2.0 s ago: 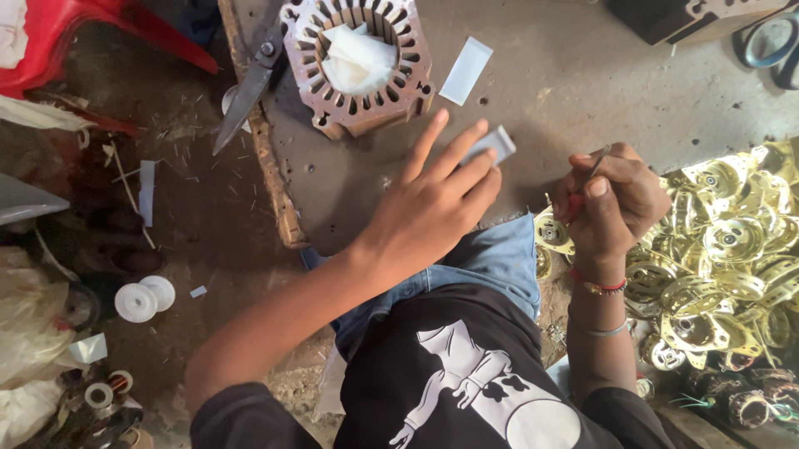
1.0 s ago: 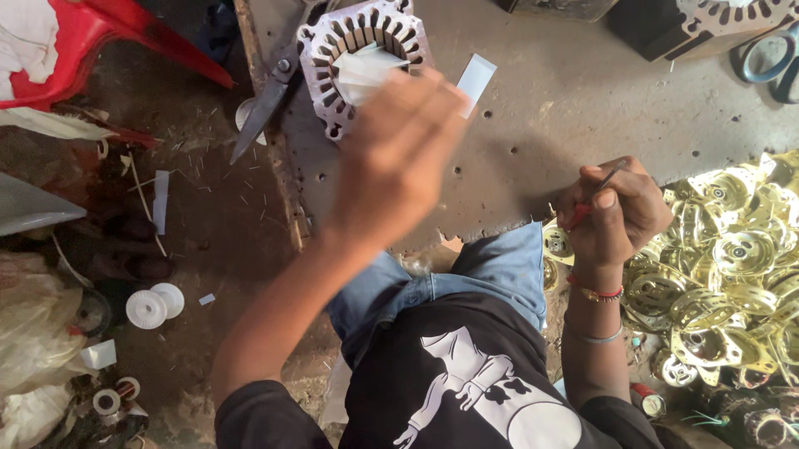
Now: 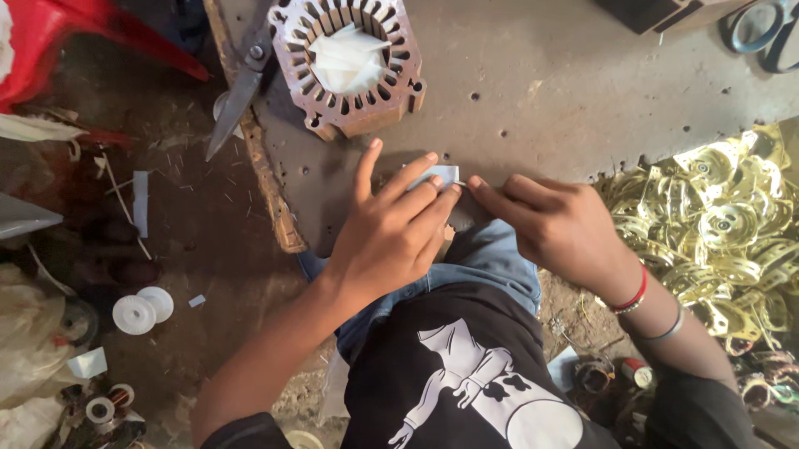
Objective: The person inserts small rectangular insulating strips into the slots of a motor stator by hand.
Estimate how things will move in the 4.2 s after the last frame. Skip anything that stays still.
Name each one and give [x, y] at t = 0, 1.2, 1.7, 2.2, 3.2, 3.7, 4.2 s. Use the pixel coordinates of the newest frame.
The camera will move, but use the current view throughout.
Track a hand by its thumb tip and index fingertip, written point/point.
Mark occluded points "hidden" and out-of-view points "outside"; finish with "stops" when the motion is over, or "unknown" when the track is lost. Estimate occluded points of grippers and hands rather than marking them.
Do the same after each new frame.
red-handled screwdriver: [472, 187] [501, 228] [487, 167] [476, 182] [569, 166] [574, 164] [577, 162]
white insulating strip: [433, 178] [435, 153] [440, 180] [434, 176] [365, 54] hidden hidden
left hand: [446, 224]/[450, 192] [432, 192]/[436, 159] [467, 224]/[476, 190] [463, 218]/[457, 172] [360, 80]/[370, 56] [371, 46]/[373, 39] [342, 53]/[352, 46]
right hand: [516, 220]/[469, 180] [535, 240]/[502, 219] [536, 205]/[488, 158] [512, 201]/[477, 175] [577, 165]/[568, 138] [582, 164]/[571, 135] [585, 164]/[573, 139]

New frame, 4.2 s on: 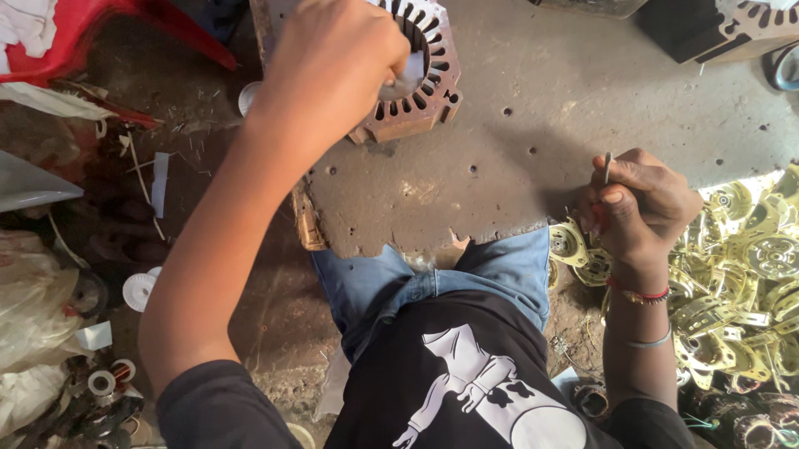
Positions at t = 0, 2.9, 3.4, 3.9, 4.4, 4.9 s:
red-handled screwdriver: [603, 190] [486, 233] [490, 238] [489, 242] [490, 240] [495, 247]
bunch of white insulating strips: hidden hidden [600, 51] [530, 77] [545, 68] [572, 48]
white insulating strip: hidden hidden hidden [517, 90] [505, 88] [515, 46]
left hand: [382, 64]/[392, 58] [473, 202]/[486, 202] [475, 204]/[489, 204] [480, 211]/[492, 210] [485, 206]/[497, 203] [490, 235]/[499, 227]

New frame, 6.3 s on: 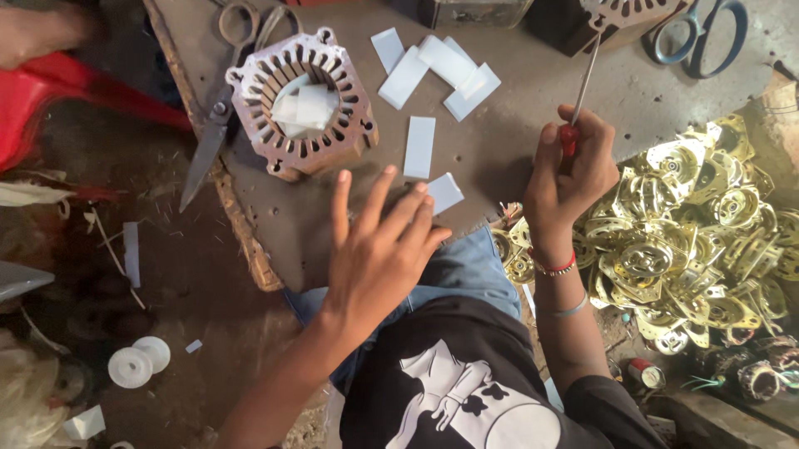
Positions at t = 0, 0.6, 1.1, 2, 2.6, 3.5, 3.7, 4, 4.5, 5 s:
red-handled screwdriver: [573, 122] [543, 123] [520, 157] [448, 222] [445, 237] [451, 221] [442, 214] [437, 211] [432, 222] [428, 211]
white insulating strip: [437, 196] [395, 217] [393, 212] [396, 215] [385, 220] [401, 224] [400, 223] [392, 220] [386, 213] [380, 215]
left hand: [447, 232]/[427, 199] [394, 220]/[404, 203] [417, 250]/[425, 215] [411, 251]/[424, 221] [421, 248]/[421, 208] [410, 264]/[423, 236] [413, 256]/[427, 230] [412, 252]/[423, 229] [404, 251]/[412, 224] [403, 253]/[407, 218]
right hand: [555, 123]/[567, 112] [529, 122]/[537, 135] [522, 173]/[516, 166] [496, 248]/[446, 214] [483, 245]/[450, 230] [498, 247]/[455, 217] [494, 242]/[443, 210] [489, 240]/[437, 205] [488, 248]/[432, 217] [484, 241]/[425, 207]

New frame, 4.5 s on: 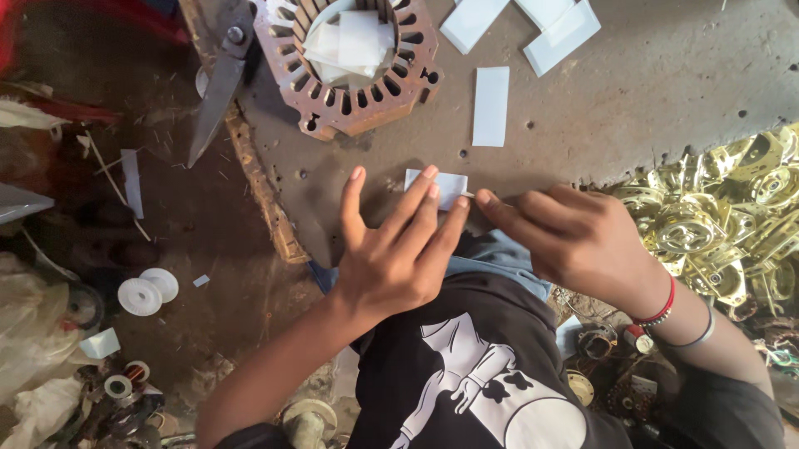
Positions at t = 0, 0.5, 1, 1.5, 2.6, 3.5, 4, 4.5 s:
red-handled screwdriver: [479, 197] [476, 185] [492, 195] [596, 159] [590, 160] [506, 187] [505, 177] [496, 202]
white insulating strip: [436, 188] [429, 190] [425, 205] hidden hidden hidden hidden hidden
white insulating strip: [491, 106] [491, 106] [491, 106] [491, 106] [466, 180] [452, 190] [448, 180] [436, 183]
left hand: [444, 228]/[457, 198] [442, 230]/[453, 192] [437, 249]/[452, 215] [323, 47]/outside [446, 198]/[461, 173] [467, 219]/[483, 190] [464, 216]/[475, 197] [462, 214]/[476, 176]
right hand: [537, 234]/[482, 194] [535, 226]/[475, 180] [546, 216]/[507, 199] [610, 138]/[598, 114] [606, 139]/[594, 127] [567, 227]/[511, 180] [561, 219]/[510, 174] [538, 208]/[500, 192]

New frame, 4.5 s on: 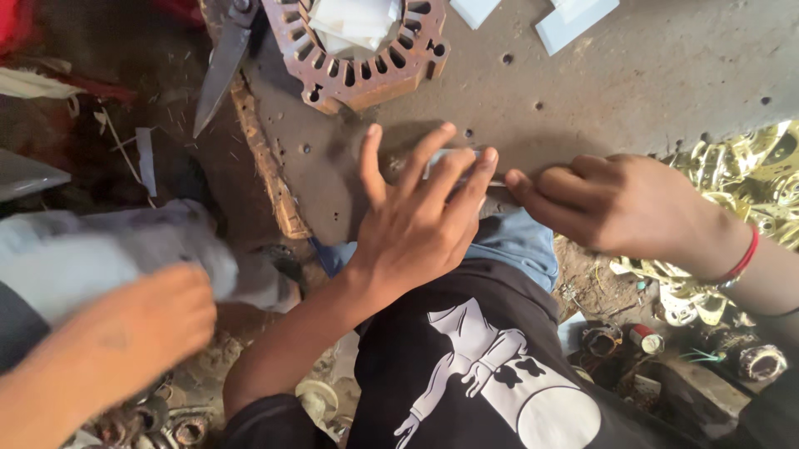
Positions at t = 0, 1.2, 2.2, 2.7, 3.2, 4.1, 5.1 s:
red-handled screwdriver: [507, 185] [492, 160] [588, 161] [590, 169] [610, 163] [656, 51] [518, 148]
white insulating strip: [447, 163] [454, 157] [380, 25] hidden hidden hidden hidden
white insulating strip: [474, 10] [474, 10] [474, 10] outside outside [539, 42] [507, 40]
white insulating strip: [576, 22] [576, 22] [576, 22] [571, 33] outside stops
left hand: [473, 195]/[488, 156] [452, 200]/[463, 176] [359, 29]/outside [497, 25]/outside [503, 22]/outside [511, 56]/[518, 51] [488, 196]/[499, 160]
right hand: [549, 192]/[511, 174] [548, 199]/[497, 156] [599, 150]/[594, 124] [601, 161]/[599, 131] [626, 156]/[625, 123] [617, 49]/outside [571, 196]/[524, 142]

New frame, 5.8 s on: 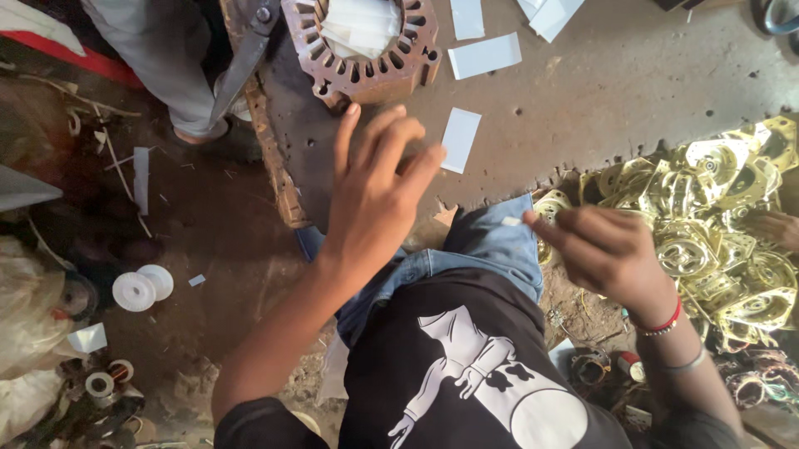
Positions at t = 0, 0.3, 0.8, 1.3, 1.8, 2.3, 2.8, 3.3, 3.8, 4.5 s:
red-handled screwdriver: [524, 222] [532, 175] [499, 156] [493, 164] [581, 147] [585, 153] [602, 151] [601, 142] [614, 133] [620, 143]
white insulating strip: [484, 56] [484, 56] [484, 56] [484, 56] [484, 56] [484, 56] [491, 89] [466, 129] [443, 166] [442, 179]
white insulating strip: [458, 140] [456, 156] [455, 161] [452, 154] [423, 204] hidden hidden hidden hidden hidden
left hand: [438, 173]/[449, 146] [432, 177]/[448, 162] [465, 203]/[476, 173] [463, 202]/[470, 158] [453, 213]/[466, 203] [346, 46]/outside [507, 148]/[491, 90] [481, 197]/[470, 162] [484, 196]/[471, 167] [486, 204]/[473, 183]
right hand: [559, 237]/[526, 219] [566, 194]/[537, 165] [547, 194]/[504, 151] [534, 189]/[497, 159] [580, 148]/[569, 130] [593, 149]/[582, 125] [614, 145]/[606, 116] [614, 137]/[596, 118] [624, 134]/[608, 117] [632, 139]/[609, 123]

